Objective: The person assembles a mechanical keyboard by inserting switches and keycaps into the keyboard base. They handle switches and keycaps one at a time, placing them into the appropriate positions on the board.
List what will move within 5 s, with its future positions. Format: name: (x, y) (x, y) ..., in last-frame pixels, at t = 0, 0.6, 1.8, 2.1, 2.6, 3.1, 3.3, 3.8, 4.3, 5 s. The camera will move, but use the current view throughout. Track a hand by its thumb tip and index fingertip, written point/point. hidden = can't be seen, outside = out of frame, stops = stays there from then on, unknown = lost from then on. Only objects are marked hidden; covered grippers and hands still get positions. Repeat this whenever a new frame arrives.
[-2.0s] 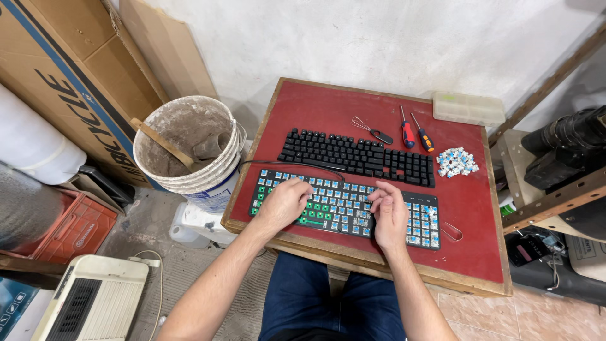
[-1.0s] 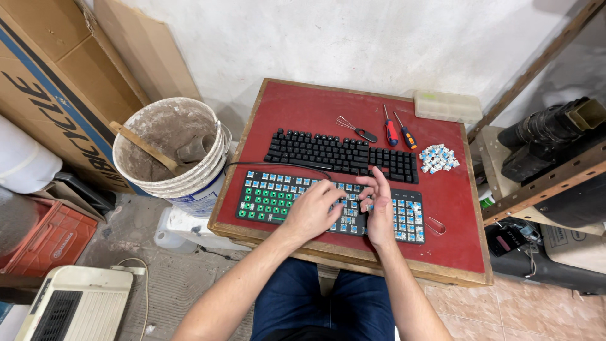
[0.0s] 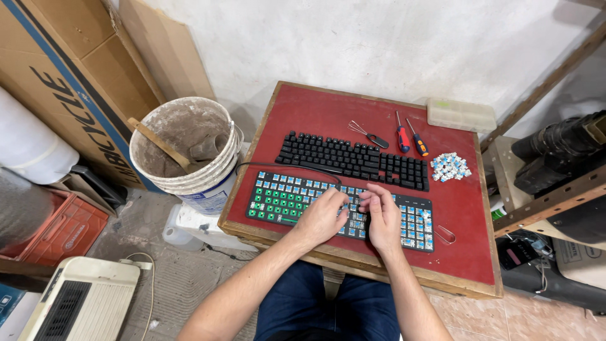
pile of blue and white switches: (450, 167) (450, 167) (450, 167) (450, 167) (450, 167) (450, 167) (449, 164) (451, 173) (457, 185) (446, 195)
blue and white switch: (343, 207) hidden (299, 197) (300, 197) hidden hidden hidden hidden hidden hidden
left hand: (348, 212)/(350, 203) (341, 205)/(345, 201) (294, 198)/(301, 196) (294, 200)/(299, 196) (351, 207)/(353, 202) (388, 227)/(385, 220) stops
right hand: (377, 196)/(368, 185) (375, 195)/(364, 191) (373, 196)/(363, 191) (373, 196)/(363, 192) (372, 195)/(367, 191) (456, 169)/(470, 160) (443, 162)/(460, 145) (442, 169)/(454, 164) (447, 178)/(462, 181) (452, 190)/(463, 198)

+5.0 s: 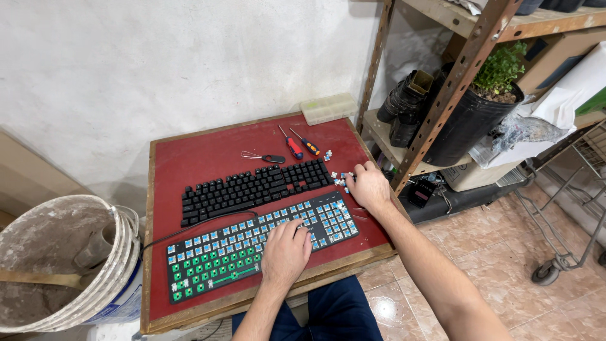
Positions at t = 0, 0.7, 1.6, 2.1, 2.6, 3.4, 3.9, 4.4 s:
pile of blue and white switches: (343, 180) (339, 193) stops
handful of blue and white switches: hidden (328, 166) (226, 218) hidden hidden (257, 217) (251, 224) (246, 225)
blue and white switch: hidden hidden (226, 241) (209, 255) hidden hidden hidden hidden
left hand: (309, 235)/(305, 230) (301, 223)/(300, 217) (224, 251)/(217, 246) (213, 254)/(211, 248) (218, 257)/(212, 255) (255, 247)/(250, 232) (254, 242)/(250, 237) (193, 262)/(192, 260)
right hand: (346, 173)/(358, 175) (322, 162)/(322, 175) (221, 197)/(221, 214) (236, 208)/(239, 222) (233, 213)/(235, 225) (254, 196)/(250, 211) (247, 201)/(245, 216) (243, 205)/(241, 220)

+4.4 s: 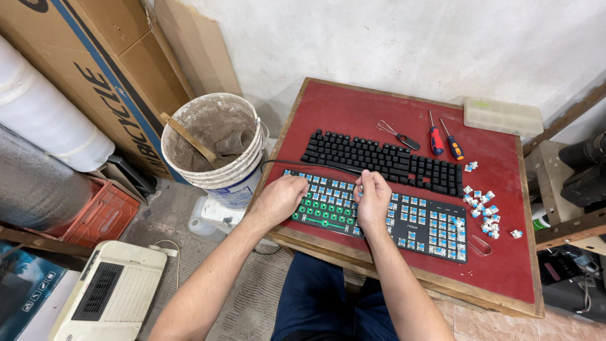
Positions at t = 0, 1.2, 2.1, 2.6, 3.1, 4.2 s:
left hand: (302, 195)/(303, 193) (353, 190)/(357, 181) (292, 193)/(292, 194) (297, 189)/(296, 189) (344, 197)/(344, 187) (303, 197)/(297, 196)

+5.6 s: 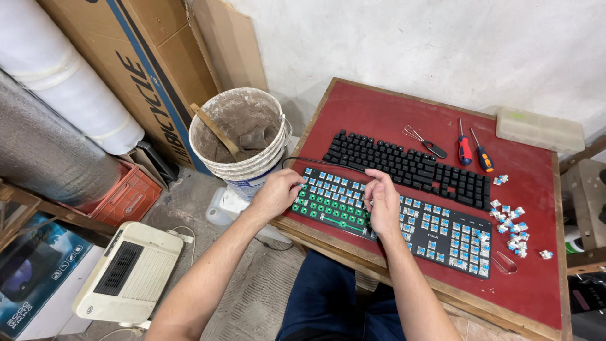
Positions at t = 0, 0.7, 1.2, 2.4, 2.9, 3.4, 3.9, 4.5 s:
left hand: (299, 187)/(304, 182) (302, 189)/(306, 187) (372, 205)/(373, 194) (303, 192)/(305, 188) (302, 195)/(302, 194) (370, 202)/(371, 194) (363, 206)/(364, 201) (309, 192)/(320, 185)
right hand: (384, 182)/(366, 173) (385, 182)/(367, 174) (396, 187)/(377, 167) (376, 179)/(366, 179) (378, 179)/(366, 179) (395, 185)/(375, 168) (383, 187)/(369, 167) (387, 179)/(368, 172)

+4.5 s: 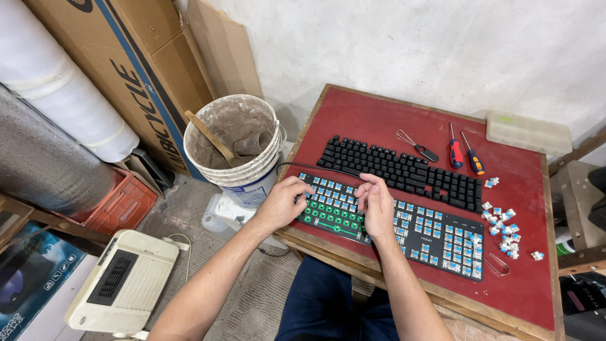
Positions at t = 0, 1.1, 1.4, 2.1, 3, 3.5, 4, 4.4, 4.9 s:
blue and white switch: (537, 256) (537, 256) (537, 256) (537, 256) (537, 256) (552, 256) (542, 259) (552, 258) (514, 243)
blue and white switch: hidden hidden hidden hidden hidden hidden hidden (515, 213) (484, 220)
left hand: (303, 196)/(314, 190) (362, 212)/(367, 200) (364, 208)/(365, 204) (315, 202)/(312, 202) (346, 208)/(344, 207) (488, 226)/(495, 216) (498, 238)/(507, 236) (495, 229)/(506, 226) (480, 226)/(489, 222)
right hand: (379, 183)/(361, 176) (394, 190)/(373, 168) (394, 190)/(374, 168) (376, 182)/(361, 177) (378, 187)/(376, 180) (537, 250)/(549, 241) (535, 261)/(537, 253) (539, 259)/(541, 247) (506, 248)/(512, 235)

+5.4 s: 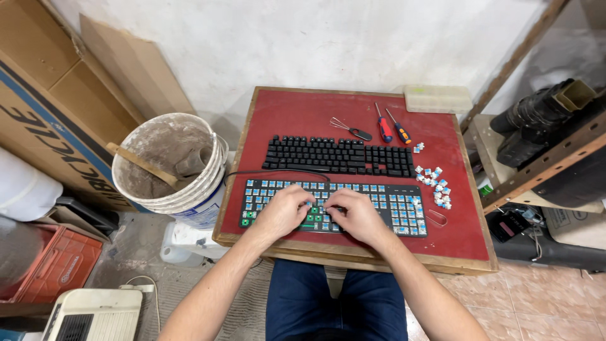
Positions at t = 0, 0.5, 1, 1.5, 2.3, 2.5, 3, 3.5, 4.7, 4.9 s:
blue and white switch: (325, 207) (309, 205) (308, 207) hidden hidden hidden hidden hidden hidden hidden
blue and white switch: hidden hidden hidden hidden hidden hidden (442, 206) (408, 190) (289, 209) (292, 208)
blue and white switch: hidden hidden hidden hidden hidden (446, 204) (451, 205) (423, 192) (295, 209) (298, 207)
left hand: (307, 204)/(314, 202) (302, 210)/(307, 206) (306, 209)/(304, 209) (304, 210)/(302, 210) (403, 201)/(403, 197) (439, 203)/(436, 199) (439, 201)/(438, 201) (410, 197)/(412, 188) (286, 214)/(287, 208) (286, 212)/(288, 207)
right hand: (332, 209)/(325, 205) (317, 210)/(315, 208) (315, 211)/(313, 208) (317, 209)/(313, 203) (416, 200)/(412, 190) (452, 207)/(450, 199) (445, 208)/(449, 203) (426, 197)/(423, 183) (297, 211)/(298, 207) (300, 210)/(300, 206)

